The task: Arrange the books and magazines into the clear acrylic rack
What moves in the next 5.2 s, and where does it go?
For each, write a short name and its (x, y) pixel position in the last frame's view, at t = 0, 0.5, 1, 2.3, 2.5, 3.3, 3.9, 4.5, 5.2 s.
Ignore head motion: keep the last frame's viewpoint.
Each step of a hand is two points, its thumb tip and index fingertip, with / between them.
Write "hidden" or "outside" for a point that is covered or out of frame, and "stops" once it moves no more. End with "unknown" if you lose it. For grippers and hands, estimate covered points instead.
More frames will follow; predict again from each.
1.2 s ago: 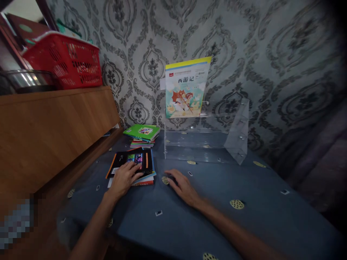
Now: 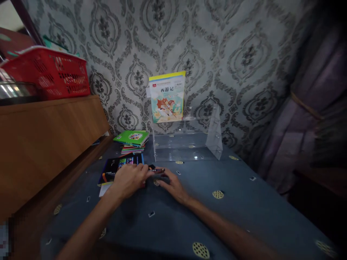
lion cover magazine: (151, 172) (155, 173) (181, 188) stops
left hand: (151, 173)/(143, 173) (144, 149)/(143, 161) unknown
right hand: (156, 180)/(154, 169) (167, 171)/(162, 170) (182, 171)/(182, 172) (183, 169)/(178, 164) (184, 167)/(178, 163) (183, 169)/(178, 164) (180, 176)/(171, 168) (180, 175)/(173, 168) (189, 169)/(184, 165)

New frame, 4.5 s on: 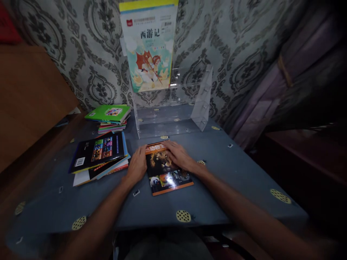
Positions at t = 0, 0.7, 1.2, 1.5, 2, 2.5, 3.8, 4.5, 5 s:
lion cover magazine: (166, 169) (166, 169) (166, 169) (166, 169) (166, 169) (166, 169) (166, 169) (168, 164) (166, 160)
left hand: (143, 157)/(149, 145) (143, 154)/(149, 145) (146, 148)/(151, 141) (167, 157)/(170, 151) (182, 195)/(188, 180) (172, 188)/(183, 186) (175, 190)/(176, 173) (154, 157)/(153, 148) (153, 149)/(154, 147)
right hand: (166, 151)/(159, 144) (175, 143)/(170, 140) (178, 142)/(171, 138) (177, 142)/(170, 137) (174, 143)/(169, 139) (163, 146)/(157, 143) (174, 163)/(174, 145) (169, 189)/(172, 156) (176, 189)/(174, 154)

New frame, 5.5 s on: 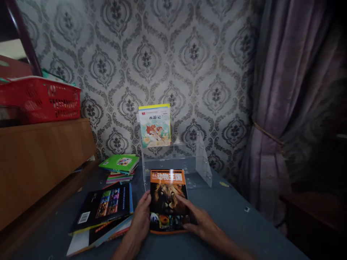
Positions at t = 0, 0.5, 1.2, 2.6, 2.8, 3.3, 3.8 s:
lion cover magazine: (169, 200) (164, 197) (159, 202) (172, 224) (175, 222) (174, 220) (176, 223)
stack of dark-covered books: (103, 206) (103, 206) (103, 206) (103, 206) (103, 206) (110, 201) (112, 198)
left hand: (152, 194)/(151, 191) (148, 191)/(155, 189) (146, 194)/(155, 194) (155, 215)/(157, 213) (141, 214)/(144, 214) (108, 219)/(116, 199) (106, 210)/(119, 192)
right hand: (185, 227)/(174, 197) (181, 218)/(180, 196) (178, 215)/(181, 211) (186, 226)/(189, 224) stops

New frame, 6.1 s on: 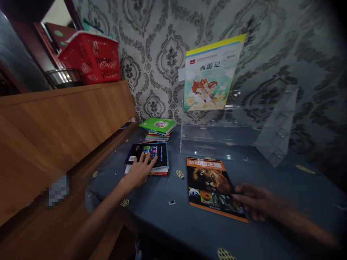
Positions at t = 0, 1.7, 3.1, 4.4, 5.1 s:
stack of dark-covered books: (147, 155) (147, 155) (120, 152) stops
white booklet: (129, 170) (129, 170) (142, 166) (151, 168) (153, 168)
left hand: (144, 172)/(157, 157) (136, 157)/(137, 158) (114, 154)/(113, 154) (146, 161)/(145, 155) (134, 160)/(128, 151)
right hand: (228, 195)/(236, 196) (160, 154)/(165, 160) (149, 167)/(154, 155) (165, 173)/(169, 175) (164, 192)/(161, 175)

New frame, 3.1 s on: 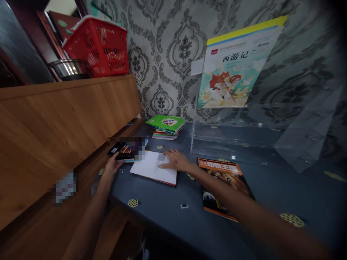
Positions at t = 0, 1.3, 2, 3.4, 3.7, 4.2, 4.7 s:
white booklet: (153, 167) (166, 171) (165, 169) (168, 165) (169, 166) (152, 136) (146, 152)
left hand: (121, 151)/(121, 151) (156, 161)/(154, 155) (142, 158)/(136, 149) (152, 173)/(149, 165) (154, 175)/(153, 169) (137, 146)/(134, 139) (130, 158)/(131, 153)
right hand: (159, 167)/(163, 154) (177, 175)/(181, 178) (176, 194)/(171, 176) (172, 189)/(170, 174) (174, 192)/(170, 178) (187, 174)/(183, 161) (178, 187)/(172, 177)

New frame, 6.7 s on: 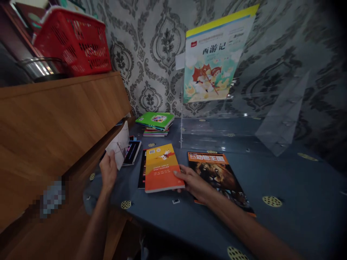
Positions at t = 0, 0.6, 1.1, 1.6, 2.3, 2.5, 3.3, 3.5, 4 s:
white booklet: (119, 146) (138, 159) (164, 169) (162, 171) (165, 170) (164, 172) (163, 182) stops
orange and yellow book: (162, 168) (161, 171) (156, 150) stops
left hand: (113, 151)/(117, 156) (123, 164)/(126, 159) (147, 177)/(149, 176) (146, 179)/(144, 170) (152, 146)/(158, 142) (160, 146)/(164, 138) (157, 169)/(162, 158) (158, 168)/(160, 159) (161, 168)/(156, 158)
right hand: (169, 172)/(169, 167) (170, 170)/(170, 168) (171, 168)/(173, 166) (176, 164)/(176, 166) (179, 172)/(179, 178) (170, 179)/(169, 191) (153, 162)/(151, 156) (156, 162)/(158, 153) (164, 162)/(168, 152)

